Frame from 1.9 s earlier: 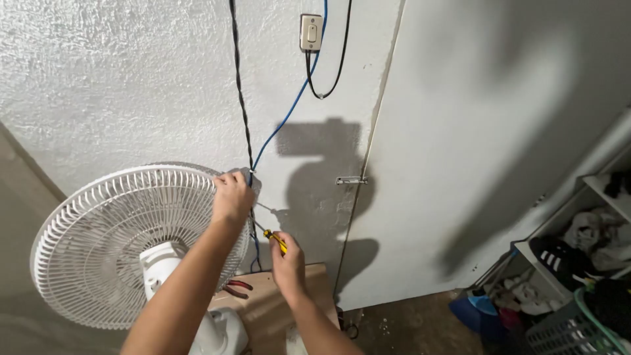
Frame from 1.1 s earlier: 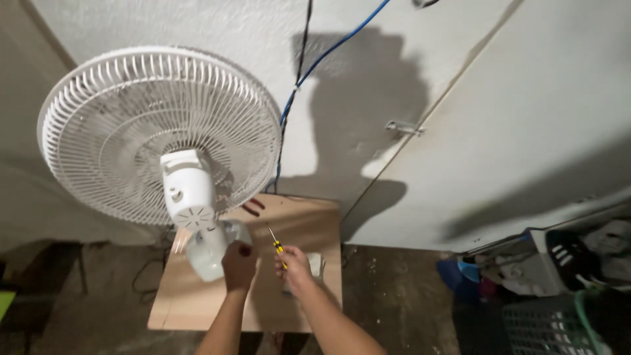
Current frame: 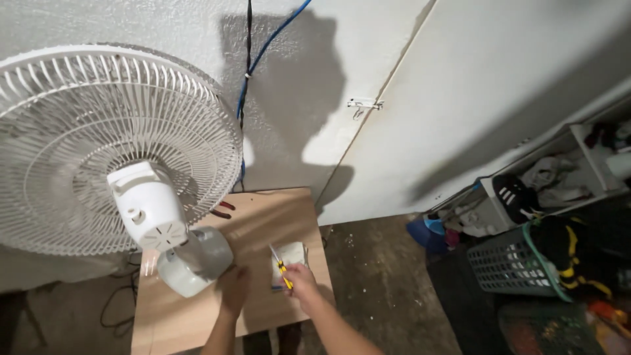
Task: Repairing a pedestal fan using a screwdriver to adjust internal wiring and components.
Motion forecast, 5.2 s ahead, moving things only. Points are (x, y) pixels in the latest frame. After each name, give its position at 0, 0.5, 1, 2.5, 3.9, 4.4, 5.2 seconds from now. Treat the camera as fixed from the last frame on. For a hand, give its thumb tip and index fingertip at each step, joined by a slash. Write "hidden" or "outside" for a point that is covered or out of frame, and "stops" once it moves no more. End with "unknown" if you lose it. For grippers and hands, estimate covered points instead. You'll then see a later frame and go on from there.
yellow and black screwdriver: (282, 268) (285, 202) (273, 175) (299, 166) (299, 160) (282, 172) (297, 176)
white pedestal fan: (142, 185) (142, 185) (142, 185) (142, 185) (155, 187) (152, 187) (152, 199)
left hand: (248, 262)/(245, 268) (279, 205)/(286, 206) (271, 182)/(268, 177) (306, 177)/(293, 170) (304, 175)/(294, 164) (286, 178)/(281, 188) (298, 188)/(298, 199)
right hand: (283, 273)/(284, 269) (289, 207)/(286, 202) (278, 177)/(273, 178) (278, 150)/(264, 142) (278, 153)/(265, 138) (277, 155)/(262, 137) (284, 167)/(267, 153)

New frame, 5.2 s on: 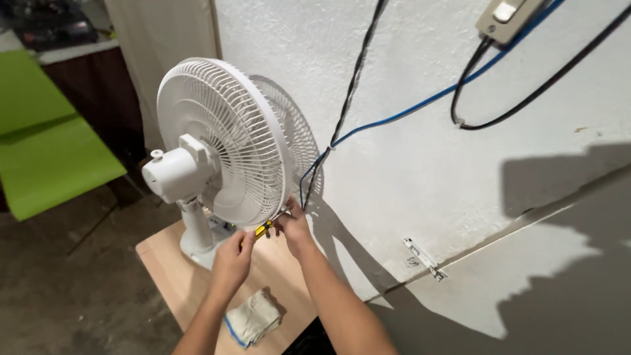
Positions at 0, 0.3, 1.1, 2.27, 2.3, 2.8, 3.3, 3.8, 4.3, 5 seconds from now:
yellow and black screwdriver: (265, 227) (250, 236) (245, 233) (243, 225) (243, 225) (251, 225) (247, 222) (256, 223) (250, 224) (242, 227)
white pedestal fan: (204, 163) (209, 165) (205, 162) (190, 158) (189, 158) (192, 156) stops
left hand: (252, 233)/(249, 243) (242, 241)/(237, 247) (240, 243)/(233, 239) (237, 239)/(232, 233) (239, 237)/(232, 233) (241, 219)/(250, 235) (245, 233)/(237, 230) (252, 226)/(252, 234) (252, 231)/(240, 229) (241, 226)/(236, 231)

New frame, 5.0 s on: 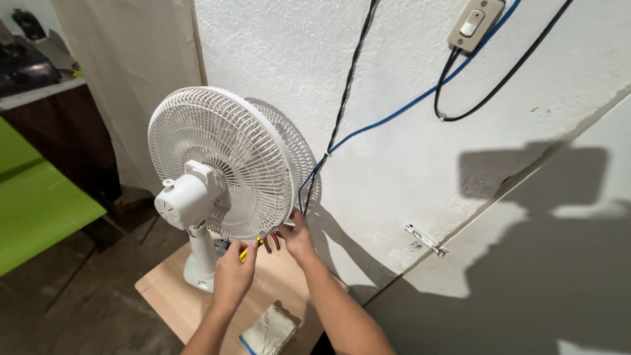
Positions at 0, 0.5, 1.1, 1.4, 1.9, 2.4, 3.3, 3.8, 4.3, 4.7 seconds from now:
yellow and black screwdriver: (255, 245) (259, 243) (260, 242) (270, 242) (267, 240) (261, 243) (264, 245) (266, 245) (262, 246) (272, 239)
left hand: (255, 243)/(249, 249) (262, 243)/(253, 248) (263, 246)/(252, 249) (273, 255)/(263, 255) (269, 247)/(260, 247) (266, 245)/(258, 245) (266, 252)/(258, 245) (262, 260)/(267, 248) (255, 242)/(258, 254) (267, 244)/(265, 245)
right hand: (281, 225)/(285, 206) (280, 225)/(284, 206) (281, 224)/(286, 205) (283, 224)/(286, 206) (284, 223)/(289, 205) (286, 226)/(288, 210) (285, 225)/(289, 210) (286, 226)/(289, 209) (286, 224)/(291, 207) (289, 231)/(302, 216)

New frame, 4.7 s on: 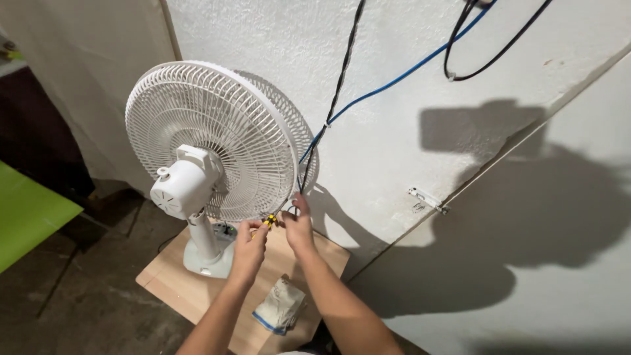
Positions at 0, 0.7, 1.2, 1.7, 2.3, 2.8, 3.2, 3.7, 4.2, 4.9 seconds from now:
yellow and black screwdriver: (269, 221) (286, 234) (266, 226) (270, 219) (270, 221) (269, 221) (274, 215) (272, 218) (276, 216) (281, 214)
white pedestal fan: (200, 167) (189, 172) (192, 169) (204, 155) (204, 154) (204, 151) (204, 150) (208, 154) (212, 157) (214, 156)
left hand: (265, 226)/(263, 227) (274, 230)/(277, 216) (285, 184)/(287, 170) (292, 175)/(294, 168) (293, 176)/(289, 162) (291, 174)/(286, 162) (290, 175)/(287, 165) (294, 179)/(292, 170) (296, 177)/(296, 169) (297, 174)/(297, 168)
right hand: (285, 211)/(296, 194) (286, 238)/(281, 238) (264, 231)/(266, 223) (266, 221)/(271, 214) (265, 223)/(273, 216) (264, 224)/(276, 218) (276, 217)/(272, 217) (272, 220)/(274, 218) (276, 221)/(281, 226) (280, 218)/(285, 222)

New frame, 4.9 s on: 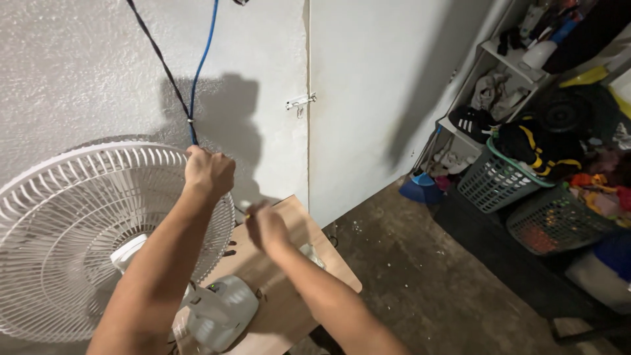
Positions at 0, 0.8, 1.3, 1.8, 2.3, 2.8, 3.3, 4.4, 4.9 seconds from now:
yellow and black screwdriver: (246, 213) (249, 221) (250, 224) (254, 236) (279, 257) (291, 260) (297, 262) (274, 197) (219, 225)
small metal screw: hidden hidden hidden hidden hidden hidden hidden (234, 212) (165, 234)
left hand: (226, 172)/(219, 171) (228, 171)/(221, 170) (224, 172)/(217, 176) (239, 190)/(236, 175) (256, 277)/(256, 276) (262, 279)/(260, 279) (266, 275)/(263, 268) (229, 225)/(228, 218) (150, 240)/(167, 239)
right hand: (251, 215)/(255, 214) (252, 216)/(248, 216) (246, 217)/(242, 222) (241, 229)/(243, 233) (274, 263)/(272, 263) (286, 265)/(285, 264) (292, 268)/(291, 268) (276, 201)/(264, 193) (219, 231)/(202, 220)

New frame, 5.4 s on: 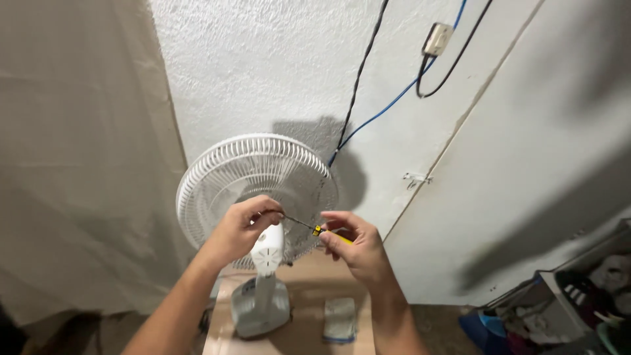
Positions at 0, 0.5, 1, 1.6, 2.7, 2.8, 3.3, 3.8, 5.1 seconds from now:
yellow and black screwdriver: (321, 232) (314, 185) (301, 173) (300, 172) (294, 167) (295, 166) (283, 165) (287, 163) (285, 160)
small metal screw: (282, 215) (286, 168) (287, 150) (289, 150) hidden hidden hidden hidden hidden
left hand: (277, 218)/(281, 215) (284, 171)/(286, 170) (284, 156)/(293, 155) (285, 155)/(293, 151) (287, 158)/(290, 149) stops
right hand: (323, 236)/(322, 217) (316, 186)/(321, 181) (298, 175)/(305, 170) (298, 175)/(306, 170) (292, 163)/(301, 167) (295, 163)/(303, 166) (277, 168)/(291, 159) (285, 164)/(298, 157) (286, 159)/(302, 150)

